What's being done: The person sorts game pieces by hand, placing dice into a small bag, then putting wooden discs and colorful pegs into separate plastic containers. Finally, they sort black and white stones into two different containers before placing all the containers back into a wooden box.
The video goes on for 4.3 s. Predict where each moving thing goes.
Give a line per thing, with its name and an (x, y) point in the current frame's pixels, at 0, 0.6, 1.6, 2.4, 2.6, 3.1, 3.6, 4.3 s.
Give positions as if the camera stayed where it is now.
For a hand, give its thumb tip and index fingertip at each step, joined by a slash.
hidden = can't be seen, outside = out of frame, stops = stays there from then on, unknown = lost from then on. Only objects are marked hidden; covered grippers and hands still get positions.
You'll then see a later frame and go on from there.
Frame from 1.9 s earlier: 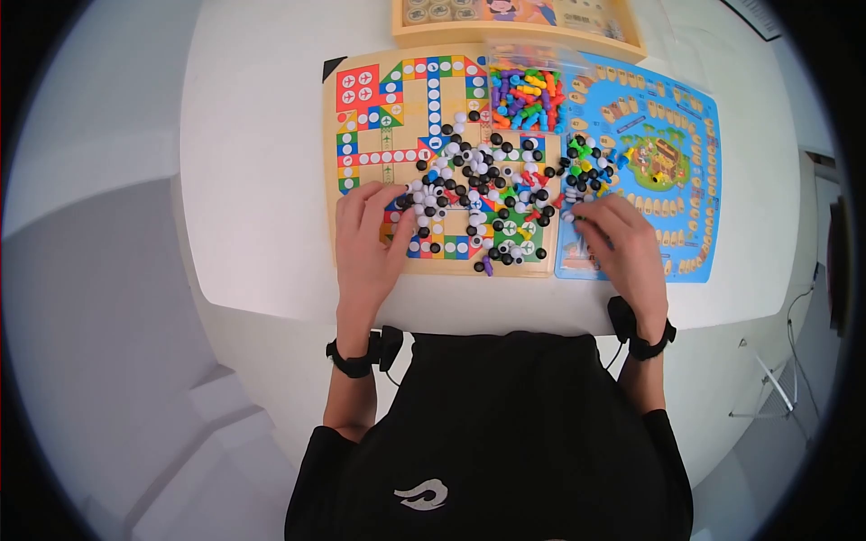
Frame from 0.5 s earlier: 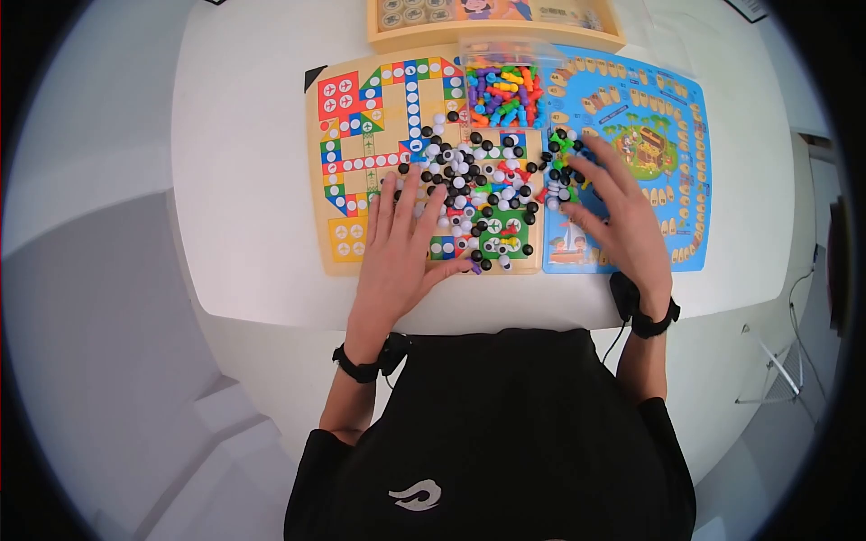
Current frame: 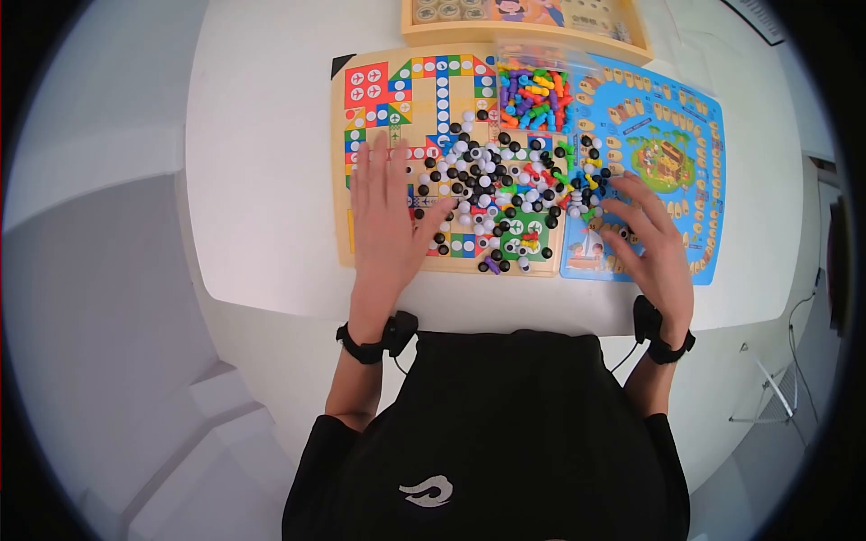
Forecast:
clear bag of colorful pegs: (534, 95) (534, 95) (539, 96) (382, 95) (370, 92) (370, 100) stops
left hand: (454, 205)/(406, 144) (530, 237)/(506, 155) (524, 67)/(530, 43) (309, 59)/(318, 45) (297, 67)/(305, 52) (351, 162)/(324, 105) (435, 260)/(434, 237) (484, 219)/(457, 153)
right hand: (607, 237)/(606, 207) (636, 220)/(638, 192) (700, 200)/(697, 185) (694, 186)/(693, 168) (714, 130)/(712, 111) (654, 23)/(654, 2) outside outside

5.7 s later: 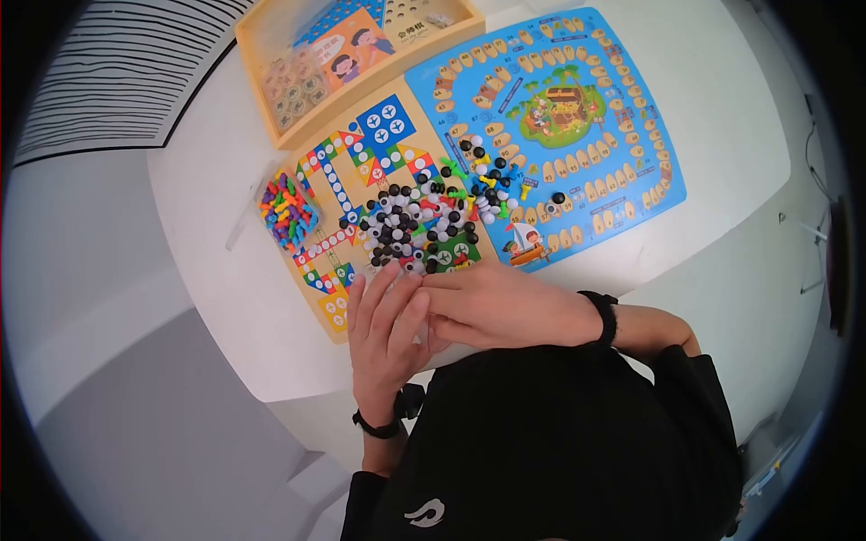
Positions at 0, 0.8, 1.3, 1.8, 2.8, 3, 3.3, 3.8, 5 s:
small clear zip bag: (425, 325) (419, 292) (427, 286) (418, 293) (406, 296) (406, 296) (408, 294) (406, 295) (413, 291)
left hand: (449, 317)/(421, 290) (455, 308)/(399, 263) (465, 300)/(408, 255) (453, 306)/(395, 269) (442, 303)/(385, 272) (443, 303)/(384, 272) (443, 300)/(386, 269) stops
right hand: (434, 324)/(426, 312) (493, 194)/(483, 181) (450, 259)/(435, 236) (465, 206)/(451, 196) (432, 233)/(417, 225) (435, 228)/(420, 220) (428, 220)/(418, 209) (422, 238)/(412, 228) (460, 172)/(446, 166)

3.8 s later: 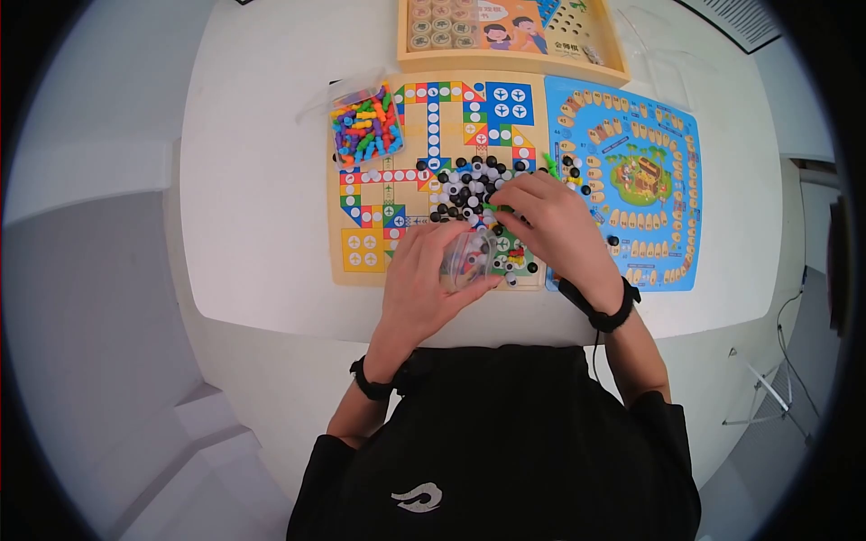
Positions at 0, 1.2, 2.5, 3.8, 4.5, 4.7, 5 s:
small clear zip bag: (467, 261) (476, 261) (481, 263) hidden (484, 260) stops
right hand: (504, 217)/(502, 203) (560, 179)/(552, 168) (562, 213)/(556, 199) (575, 242)/(574, 232) (554, 230)/(549, 216) (549, 231)/(544, 219) (550, 235)/(548, 224)

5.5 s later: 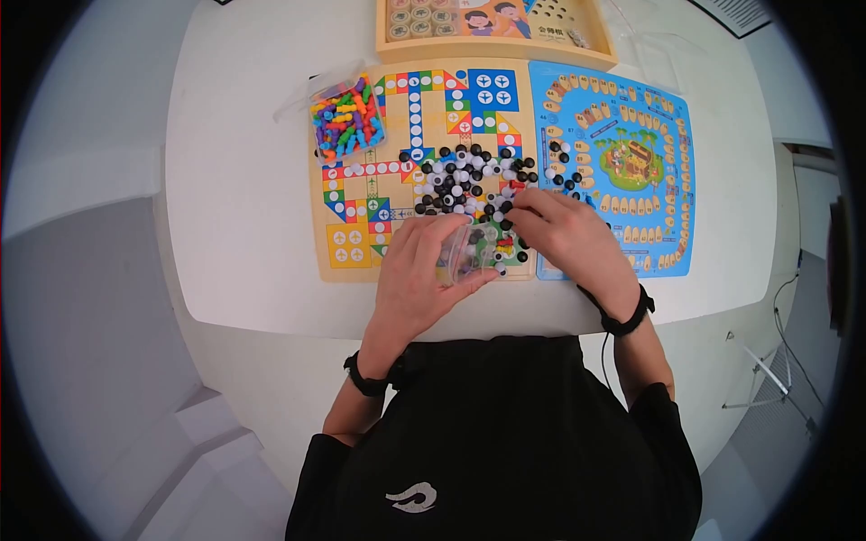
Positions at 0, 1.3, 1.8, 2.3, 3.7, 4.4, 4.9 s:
small clear zip bag: (468, 252) (470, 250) (475, 249) (470, 252) (471, 253) (472, 267) (435, 279)
left hand: (489, 274)/(463, 218) (492, 274)/(462, 215) (500, 271)/(471, 214) (493, 274)/(464, 218) (493, 276)/(464, 221) (501, 285)/(470, 227) (477, 291)/(423, 234)
right hand: (528, 231)/(521, 218) (561, 224)/(558, 197) (591, 219)/(591, 203) (566, 201)/(565, 190) (600, 184)/(599, 162) (515, 272)/(513, 243) (461, 166)/(451, 149)

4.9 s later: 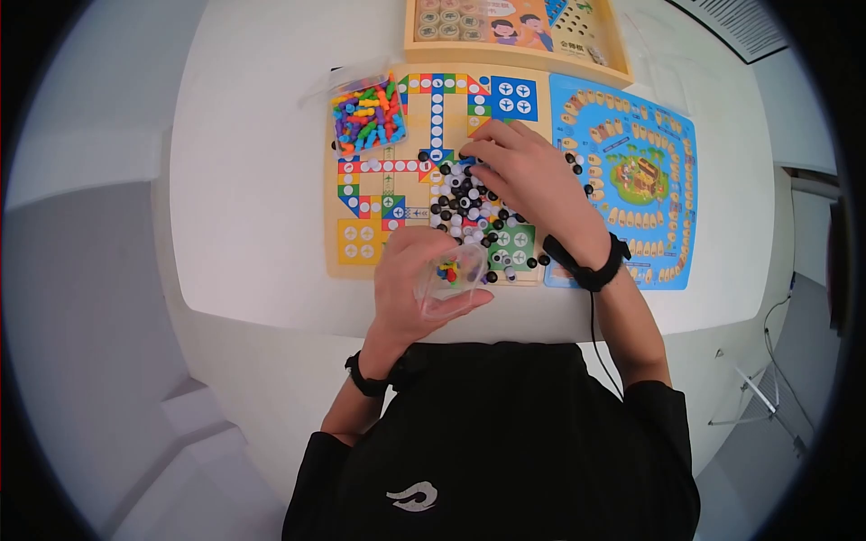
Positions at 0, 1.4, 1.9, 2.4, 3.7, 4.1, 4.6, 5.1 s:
small clear zip bag: (452, 279) (408, 254) (449, 273) (368, 255) (431, 293) (471, 287) (482, 284) (469, 296)
left hand: (491, 293)/(445, 233) (449, 263)/(389, 220) (486, 281)/(449, 235) (418, 259)/(338, 219) (478, 322)/(396, 265) (507, 310)/(470, 254) (510, 302)/(487, 250) (515, 336)/(467, 262)
right hand: (480, 169)/(472, 152) (472, 229)/(482, 221) (482, 287)/(473, 267) (490, 284)/(496, 274) (564, 280)/(569, 265) (577, 204)/(579, 192) (569, 222)/(572, 203) (500, 345)/(492, 275)

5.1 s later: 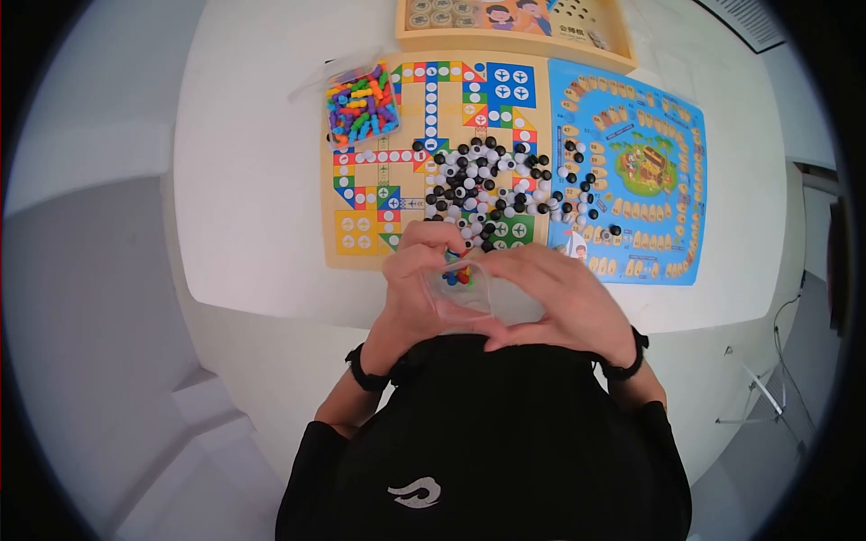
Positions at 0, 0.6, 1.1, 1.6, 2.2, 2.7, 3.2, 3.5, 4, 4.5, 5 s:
small clear zip bag: (459, 289) (519, 333) (526, 344) (518, 334) (531, 335) (532, 339) (530, 340) (527, 337) (527, 337) (513, 330) (528, 344)
left hand: (509, 331)/(456, 255) (501, 366)/(487, 346) (513, 373)/(510, 369) (508, 356)/(509, 357) (514, 359)/(515, 357) (509, 363)/(510, 358) (514, 363)/(518, 357) (495, 357)/(500, 359) (501, 359)/(508, 357) (505, 357)/(509, 359) (498, 375)/(499, 375)
right hand: (491, 341)/(482, 268) (531, 353)/(542, 342) (537, 371)/(546, 364) (528, 358)/(539, 351) (533, 361)/(547, 359) (537, 363)/(551, 358) (533, 363)/(546, 357) (539, 363)/(554, 356) (537, 359)/(549, 357) (516, 356)/(530, 352) (571, 352)/(579, 354)

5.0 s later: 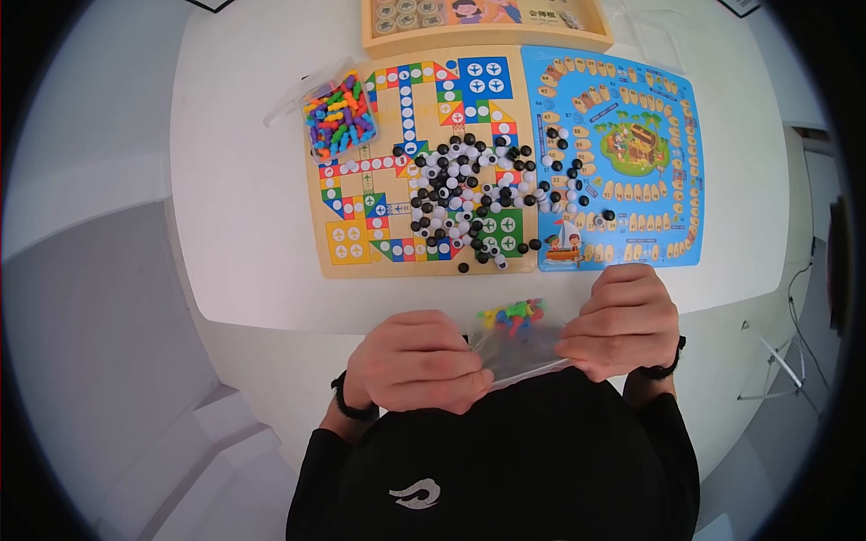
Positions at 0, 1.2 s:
left hand: (487, 375)/(486, 376) (508, 364)/(509, 361)
right hand: (563, 347)/(569, 349) (525, 364)/(547, 353)

